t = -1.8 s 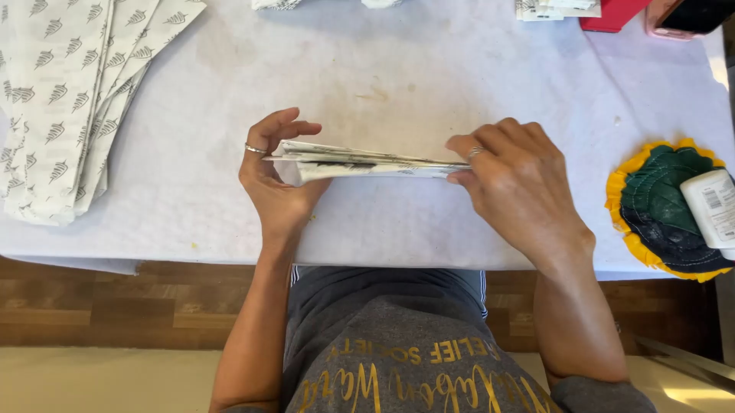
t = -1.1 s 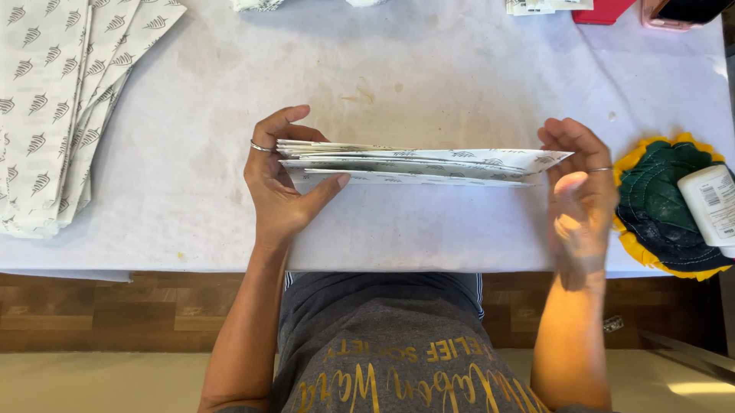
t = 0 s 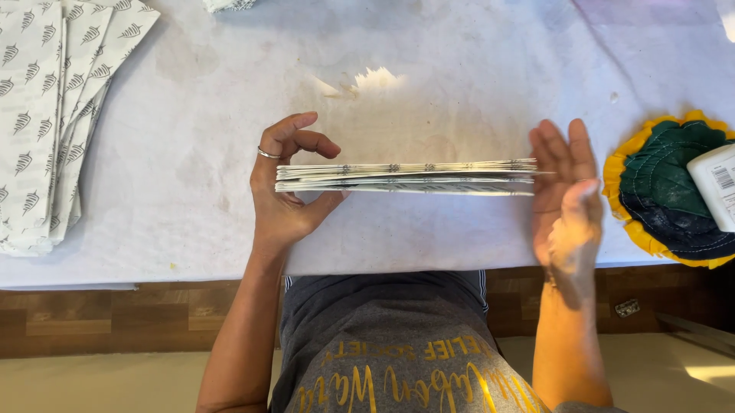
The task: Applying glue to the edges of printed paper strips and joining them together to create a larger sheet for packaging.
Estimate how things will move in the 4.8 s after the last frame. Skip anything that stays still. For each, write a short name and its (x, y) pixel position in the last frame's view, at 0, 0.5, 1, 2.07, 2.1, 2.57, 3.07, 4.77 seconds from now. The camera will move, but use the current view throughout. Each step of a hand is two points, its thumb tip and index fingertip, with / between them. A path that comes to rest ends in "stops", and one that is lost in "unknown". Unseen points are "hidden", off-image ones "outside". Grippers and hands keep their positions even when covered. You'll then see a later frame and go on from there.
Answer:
stack of folded printed paper sleeves: (407, 178) (407, 169) (408, 173) (407, 244) (404, 250) (324, 354) (318, 327) outside
left hand: (349, 181)/(312, 120) (347, 175)/(317, 125) (351, 182)/(326, 129) (317, 231)/(248, 165) (326, 247)/(255, 178) (510, 344)/(501, 336) (472, 277)/(458, 277) outside
right hand: (592, 183)/(575, 127) (506, 202)/(544, 132) (490, 187)/(522, 144) (530, 237)/(579, 206) (529, 244)/(581, 212) (486, 322)/(534, 297) (474, 280)/(478, 266) outside

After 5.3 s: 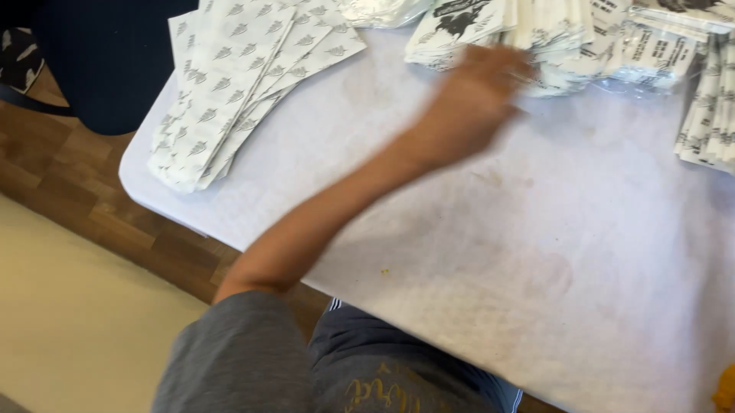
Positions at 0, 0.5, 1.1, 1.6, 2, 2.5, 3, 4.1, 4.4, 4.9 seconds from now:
pile of leaf-print paper sleeves: (243, 80) (280, 77) (309, 122) (294, 118) stops
tapered leaf-print paper sleeve: hidden hidden (487, 164) (536, 243) (535, 241) (544, 250) (523, 243) (556, 257) (557, 257) (623, 274)
left hand: (518, 105)/(526, 77) (305, 92)/(267, 51) (484, 229)/(481, 182) (455, 313)/(475, 292) (447, 338)/(448, 329) (477, 372)/(471, 347) (479, 294)/(483, 278) (496, 295)/(495, 267) (545, 334)/(534, 311) (575, 333)/(559, 337)

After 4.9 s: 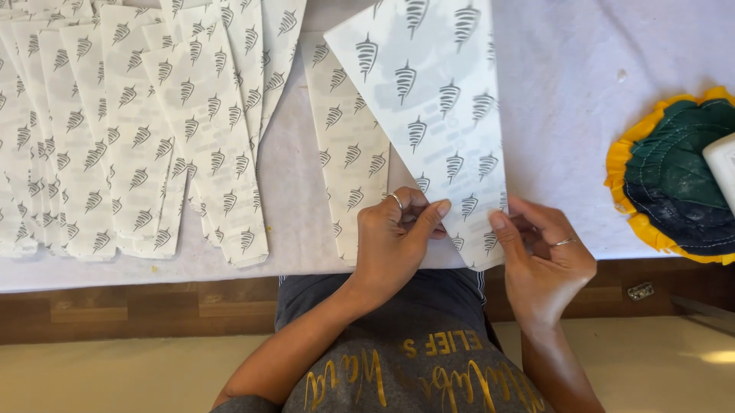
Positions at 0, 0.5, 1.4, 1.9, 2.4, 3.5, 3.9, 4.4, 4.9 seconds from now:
tapered leaf-print paper sleeve: (442, 120) (476, 126) (521, 126) (523, 127) (518, 126) (589, 117) (590, 125) stops
tapered leaf-print paper sleeve: hidden (421, 121) (443, 137) stops
left hand: (445, 201)/(437, 213) (445, 199)/(434, 208) (531, 249)/(529, 250) (536, 242)/(526, 245) (505, 243)/(528, 237) (441, 260)/(438, 254) (447, 258)/(450, 252) (439, 246)/(430, 250) (425, 249)/(424, 248)
right hand: (494, 213)/(510, 204) (515, 207)/(524, 209) (549, 257)/(557, 244) (550, 237)/(562, 240) (569, 230)/(573, 222) (599, 212)/(614, 211) (463, 264)/(465, 254) (457, 247)/(467, 252) (470, 247)/(476, 243)

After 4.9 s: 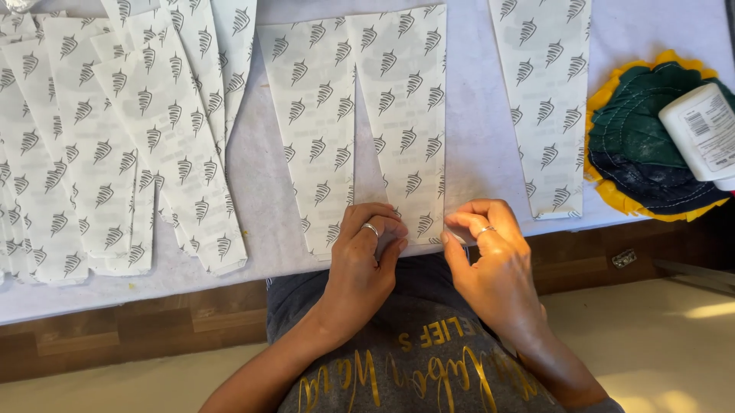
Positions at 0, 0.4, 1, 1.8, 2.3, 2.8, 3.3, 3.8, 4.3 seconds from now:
tapered leaf-print paper sleeve: (405, 126) (403, 130) (458, 117) (478, 115) stops
tapered leaf-print paper sleeve: (315, 135) (315, 135) (315, 135) (325, 138) (334, 141) (333, 139) (333, 141) (331, 138) (427, 119)
left hand: (402, 238)/(400, 237) (402, 239)/(402, 238) (368, 231)/(365, 223) (328, 220)/(299, 189) (358, 248)/(341, 217) (363, 253)/(357, 255) (347, 250)/(343, 255) (347, 250)/(345, 254) (242, 211)/(167, 198)
right hand: (445, 231)/(450, 227) (426, 231)/(450, 205) (479, 198)/(489, 173) (454, 207)/(456, 194) (369, 256)/(366, 238) (368, 247)/(372, 249) (381, 238)/(390, 224) (372, 220)/(379, 213) (451, 203)/(461, 197)

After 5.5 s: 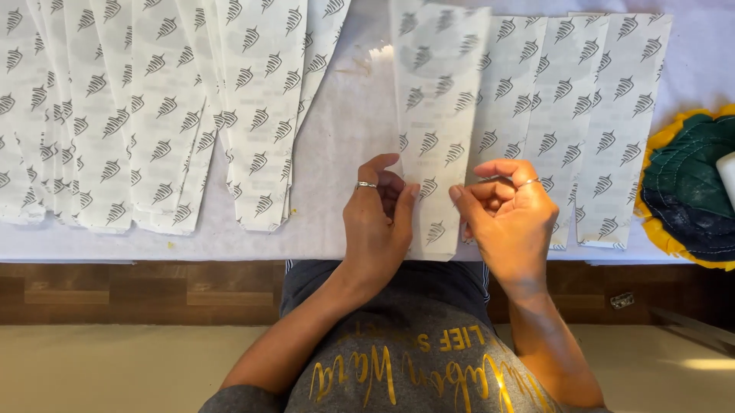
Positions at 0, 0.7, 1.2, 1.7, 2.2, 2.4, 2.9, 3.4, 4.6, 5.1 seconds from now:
tapered leaf-print paper sleeve: (264, 106) (264, 106) (264, 106) (264, 106) (264, 106) (264, 106) (248, 95) (240, 99) (364, 133) (362, 137)
left hand: (413, 186)/(393, 162) (418, 214)/(399, 189) (427, 240)/(423, 240) (421, 236)/(414, 239) (429, 238)/(418, 226) (411, 233)/(413, 224) (283, 152)/(215, 122) (220, 134)/(208, 122) (369, 194)/(361, 184) (369, 248)/(370, 227)
right hand: (454, 188)/(476, 174) (437, 245)/(440, 240) (444, 239)/(441, 239) (440, 230)/(448, 235) (443, 237)/(444, 235) (443, 238)/(442, 235) (444, 235)/(442, 239) (444, 235)/(442, 238) (441, 234)/(436, 234) (384, 243)/(384, 236)

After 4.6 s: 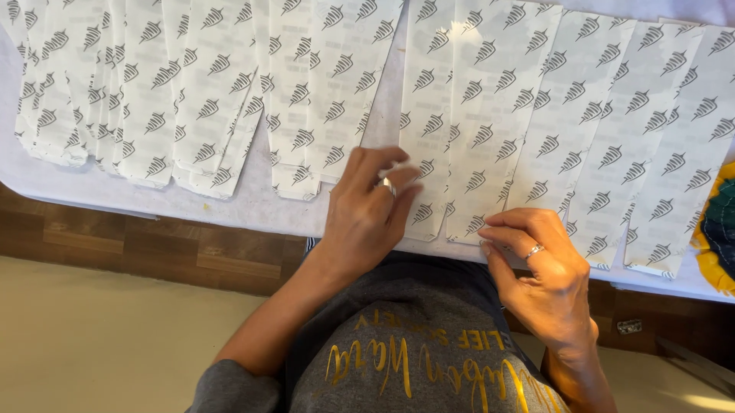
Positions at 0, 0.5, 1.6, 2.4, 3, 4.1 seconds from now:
left hand: (418, 184)/(412, 172) (408, 240)/(413, 218) (402, 228)/(401, 222) (409, 227)/(405, 226) (409, 221)/(397, 225) (366, 123)/(263, 66)
right hand: (486, 236)/(483, 235) (426, 236)/(428, 229) (431, 238)/(430, 222) (426, 233)/(429, 235) (424, 224)/(432, 232) (430, 231)/(427, 227)

